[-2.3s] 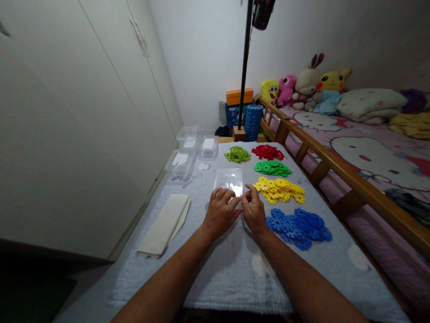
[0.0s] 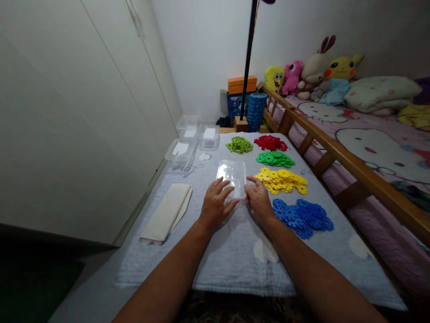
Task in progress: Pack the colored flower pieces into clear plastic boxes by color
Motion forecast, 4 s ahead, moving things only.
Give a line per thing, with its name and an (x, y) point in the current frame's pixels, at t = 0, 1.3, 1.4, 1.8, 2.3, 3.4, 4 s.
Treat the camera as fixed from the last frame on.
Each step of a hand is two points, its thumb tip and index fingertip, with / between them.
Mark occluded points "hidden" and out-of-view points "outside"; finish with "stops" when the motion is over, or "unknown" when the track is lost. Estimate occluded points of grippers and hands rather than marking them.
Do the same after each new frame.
left hand: (237, 200)/(235, 189) (234, 195)/(234, 187) (233, 195)/(234, 186) (233, 195)/(234, 188) (233, 197)/(234, 189) (222, 199)/(223, 193) (230, 200)/(229, 195)
right hand: (245, 185)/(246, 179) (238, 195)/(235, 187) (238, 196)/(234, 189) (238, 197)/(234, 192) (236, 197)/(233, 193) (239, 201)/(235, 193) (237, 197)/(237, 196)

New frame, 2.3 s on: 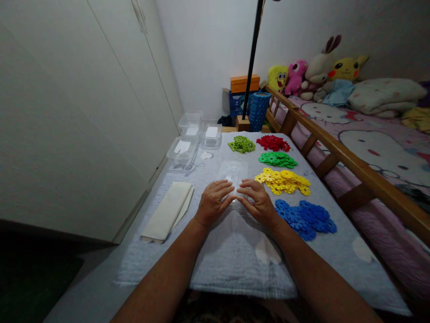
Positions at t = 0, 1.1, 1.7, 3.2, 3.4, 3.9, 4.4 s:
left hand: (235, 197)/(236, 189) (224, 198)/(225, 193) (233, 200)/(232, 195) (228, 196)/(234, 195) (234, 199)/(236, 196) stops
right hand: (239, 197)/(236, 193) (241, 201)/(238, 193) (239, 197)/(239, 196) (235, 203)/(235, 199) (231, 204)/(230, 203) stops

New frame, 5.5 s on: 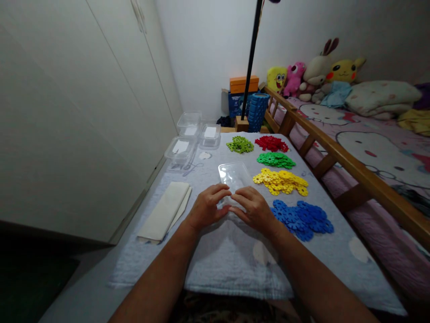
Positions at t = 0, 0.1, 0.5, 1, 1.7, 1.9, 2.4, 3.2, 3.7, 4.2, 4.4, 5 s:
left hand: (229, 205)/(232, 196) (233, 208)/(232, 197) (227, 202)/(227, 202) (246, 215)/(240, 201) (243, 206)/(242, 210) (245, 208)/(246, 204) (243, 204)/(245, 207) (242, 205)/(244, 208) (243, 206)/(244, 209) (243, 209)/(245, 208) (245, 210)/(243, 211) (239, 215)/(240, 212)
right hand: (230, 207)/(229, 200) (239, 200)/(236, 194) (250, 202)/(245, 199) (251, 184)/(256, 178) (246, 185)/(249, 189) (246, 187)/(250, 190) (243, 188)/(250, 192) (240, 192)/(246, 202) (241, 191)/(247, 204) (248, 184)/(250, 193) (256, 177)/(256, 184) (254, 177)/(257, 185)

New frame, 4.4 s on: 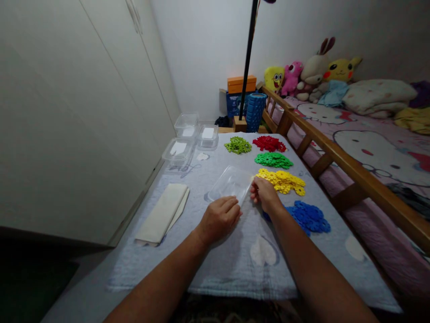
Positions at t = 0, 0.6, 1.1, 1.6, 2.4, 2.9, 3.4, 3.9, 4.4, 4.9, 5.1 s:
left hand: (241, 211)/(240, 212) (236, 216)/(237, 213) (245, 219)/(243, 218) (246, 220)/(246, 217) (244, 218)/(245, 218) (246, 217)/(244, 220) (247, 216)/(244, 221) (248, 218)/(244, 219) (244, 216)/(245, 215) (242, 210)/(245, 211) (242, 205)/(243, 205)
right hand: (253, 178)/(253, 184) (251, 178)/(254, 186) (249, 177)/(253, 183) (242, 202)/(246, 211) (244, 200)/(253, 209) (247, 206)/(253, 213) (247, 210)/(250, 212) (251, 218)/(246, 210) (253, 221)/(243, 213) (251, 223)/(241, 213) (246, 222)/(240, 212)

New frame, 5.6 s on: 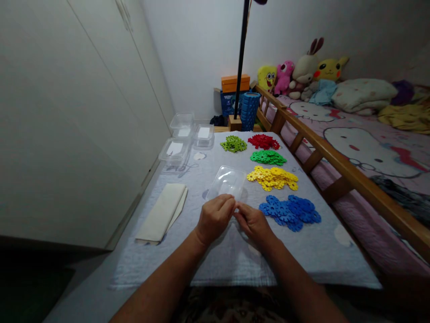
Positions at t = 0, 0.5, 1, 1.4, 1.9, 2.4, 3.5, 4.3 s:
clear plastic box: (228, 188) (232, 190) (233, 193) (235, 193) (236, 193) (235, 194) stops
clear plastic lid: (228, 182) (229, 183) (210, 176) (204, 180) (205, 187) (209, 183) (204, 186) (204, 186)
left hand: (236, 205)/(237, 206) (227, 205)/(231, 204) (205, 174)/(206, 174) (196, 178)/(189, 178) (202, 197)/(192, 184) (215, 203)/(216, 198) (227, 196)/(221, 186) (224, 199)/(221, 190)
right hand: (235, 214)/(230, 213) (236, 214)/(235, 215) (240, 214)/(239, 218) (248, 212)/(244, 209) (252, 210)/(247, 206) (251, 210)/(247, 209) (283, 205)/(281, 200) (265, 196)/(261, 190)

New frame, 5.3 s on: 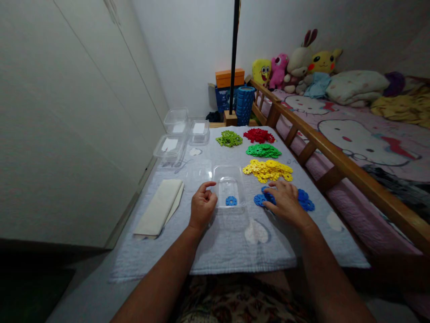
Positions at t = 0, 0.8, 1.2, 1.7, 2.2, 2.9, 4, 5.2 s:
blue flower piece: hidden (261, 195) (233, 198) (231, 200) (231, 200) hidden hidden hidden
blue flower piece: hidden hidden hidden hidden (259, 194) (232, 200) stops
blue flower piece: hidden hidden hidden hidden hidden hidden (255, 185) (225, 201)
right hand: (265, 199)/(263, 193) (264, 193)/(260, 193) (235, 193)/(231, 197) (257, 192)/(255, 189) (260, 190)/(260, 193) (247, 183)/(243, 185) (258, 182)/(258, 183) (272, 193)/(270, 191)

